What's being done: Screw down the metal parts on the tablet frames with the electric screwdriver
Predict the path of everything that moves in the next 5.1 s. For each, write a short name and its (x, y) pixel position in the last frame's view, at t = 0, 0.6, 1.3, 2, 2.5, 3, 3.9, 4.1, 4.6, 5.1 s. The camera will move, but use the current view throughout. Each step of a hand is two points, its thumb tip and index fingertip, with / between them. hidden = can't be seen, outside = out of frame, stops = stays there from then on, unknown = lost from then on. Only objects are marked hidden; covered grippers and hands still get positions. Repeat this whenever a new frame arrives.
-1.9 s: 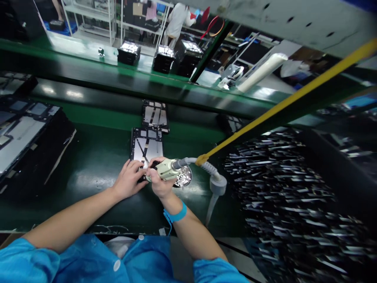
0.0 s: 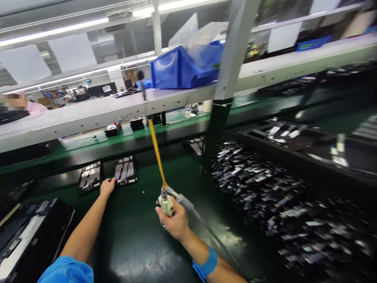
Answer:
cream electric screwdriver: (166, 204) (166, 202) (164, 186) stops
black tablet frame with silver plate: (125, 171) (125, 197) (125, 242) (129, 240) (130, 236) (132, 229) (132, 227) (132, 231) (131, 232) (130, 228)
right hand: (158, 207)/(158, 204) (161, 207)/(160, 204) (158, 203)/(162, 189) outside (153, 280)/(161, 276) (153, 263)/(165, 264) unknown

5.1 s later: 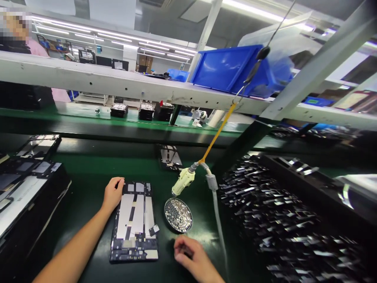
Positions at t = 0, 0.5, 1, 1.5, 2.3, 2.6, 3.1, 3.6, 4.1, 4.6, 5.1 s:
cream electric screwdriver: (184, 180) (188, 184) (187, 184) (196, 193) (193, 193) (193, 193) (195, 191) (187, 196) (185, 197) (181, 203) (167, 208)
black tablet frame with silver plate: (134, 220) (134, 220) (134, 220) (134, 220) (134, 220) (134, 220) (141, 197) stops
left hand: (123, 180)/(125, 180) (118, 180)/(118, 178) (111, 194)/(112, 191) (134, 246)/(139, 237) (129, 262)/(138, 254) (128, 261)/(139, 256) (138, 230)/(140, 227) (138, 228)/(142, 224) stops
right hand: (174, 254)/(176, 253) (176, 190)/(188, 179) (174, 185)/(176, 180) (183, 194)/(185, 188) (181, 195)/(182, 192) (181, 196)/(182, 191) (181, 191)/(183, 186) (171, 195)/(173, 191) (169, 195)/(172, 192) (161, 201)/(165, 195) (148, 208)/(151, 202)

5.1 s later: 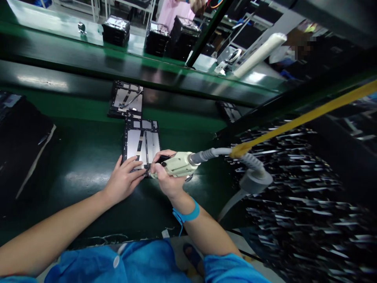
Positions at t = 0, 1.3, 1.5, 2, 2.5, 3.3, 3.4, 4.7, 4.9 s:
cream electric screwdriver: (178, 164) (199, 155) (199, 155) (215, 158) (173, 163) (193, 159) (203, 159) (201, 167) (202, 165)
black tablet frame with silver plate: (142, 146) (142, 146) (142, 146) (142, 146) (142, 146) (145, 131) (144, 112) (117, 98) (117, 98)
black tablet frame with silver plate: (127, 100) (127, 100) (127, 100) (127, 100) (127, 100) (127, 100) (127, 100) (135, 142) (136, 146)
left hand: (141, 176)/(146, 172) (140, 176)/(145, 172) (139, 176)/(144, 172) (140, 176)/(145, 171) (140, 178)/(146, 169) (142, 155)/(147, 148) (141, 137)/(144, 130) unknown
right hand: (154, 163)/(158, 157) (179, 151)/(184, 148) (179, 151)/(184, 148) (187, 151)/(195, 147) (150, 162)/(156, 153) (167, 156)/(173, 150) (179, 155)/(185, 149) (183, 167)/(184, 161) (185, 165)/(186, 160)

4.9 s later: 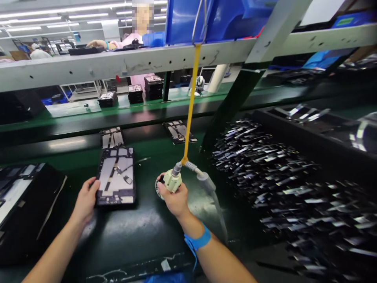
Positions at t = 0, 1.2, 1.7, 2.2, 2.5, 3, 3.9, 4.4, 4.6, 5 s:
cream electric screwdriver: (172, 180) (172, 182) (172, 183) (176, 170) (170, 169) (168, 171) (146, 182) (146, 185) (151, 182) (169, 171)
black tablet frame with silver plate: (117, 176) (128, 196) (128, 196) (129, 188) (129, 177) stops
left hand: (100, 179)/(97, 178) (126, 228)/(129, 228) (124, 238)/(132, 234) (129, 220)/(132, 216) (132, 206)/(135, 202) stops
right hand: (158, 183)/(159, 179) (157, 187)/(158, 181) (156, 186)/(157, 182) (160, 173)/(163, 169) (156, 170)/(159, 167) (155, 172)/(158, 169) (131, 186)/(133, 180) (129, 190)/(131, 183) (136, 183)/(139, 177) (155, 171)/(158, 169)

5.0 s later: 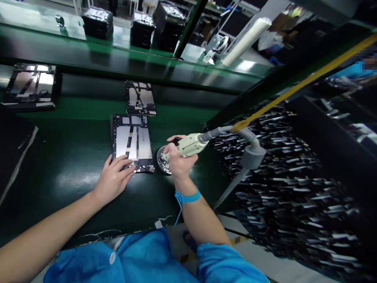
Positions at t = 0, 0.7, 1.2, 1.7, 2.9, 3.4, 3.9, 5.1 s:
cream electric screwdriver: (190, 145) (194, 146) (156, 156) (152, 159) (191, 153) (191, 153) (190, 153) (192, 150)
black tablet frame with silver plate: (133, 143) (133, 143) (133, 143) (133, 143) (149, 129) (89, 96) stops
black tablet frame with silver plate: (140, 97) (140, 97) (140, 97) (140, 97) (140, 97) (111, 90) (96, 94) (136, 167)
left hand: (131, 172)/(135, 169) (132, 174)/(136, 166) (132, 175)/(136, 166) (131, 175)/(136, 166) (121, 144)/(129, 138) (99, 95)/(91, 91) (73, 91)/(73, 96) (122, 184)/(124, 185)
right hand: (170, 142)/(174, 140) (171, 142)/(175, 140) (133, 158)/(138, 149) (129, 161)/(134, 153) (176, 154)/(177, 148) (178, 154)/(177, 150) (181, 154)/(178, 152) (173, 151)/(174, 146)

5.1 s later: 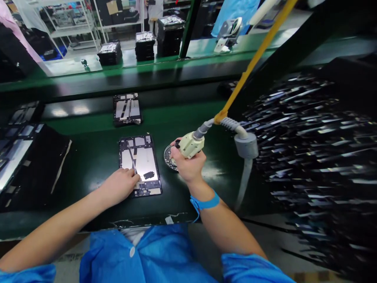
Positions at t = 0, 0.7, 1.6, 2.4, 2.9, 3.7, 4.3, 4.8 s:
cream electric screwdriver: (191, 145) (190, 145) (191, 144) (186, 140) (185, 144) (183, 140) (157, 148) (153, 152)
black tablet frame with silver plate: (139, 164) (137, 145) stops
left hand: (133, 182)/(135, 183) (138, 198)/(146, 193) (135, 194)/(142, 190) (139, 171)/(143, 167) stops
right hand: (172, 148)/(174, 143) (171, 149)/(173, 144) (173, 148)/(175, 144) (168, 141)/(171, 138) (167, 144)/(170, 141) (162, 143)/(165, 139) (139, 151)/(145, 145) (135, 157)/(138, 154)

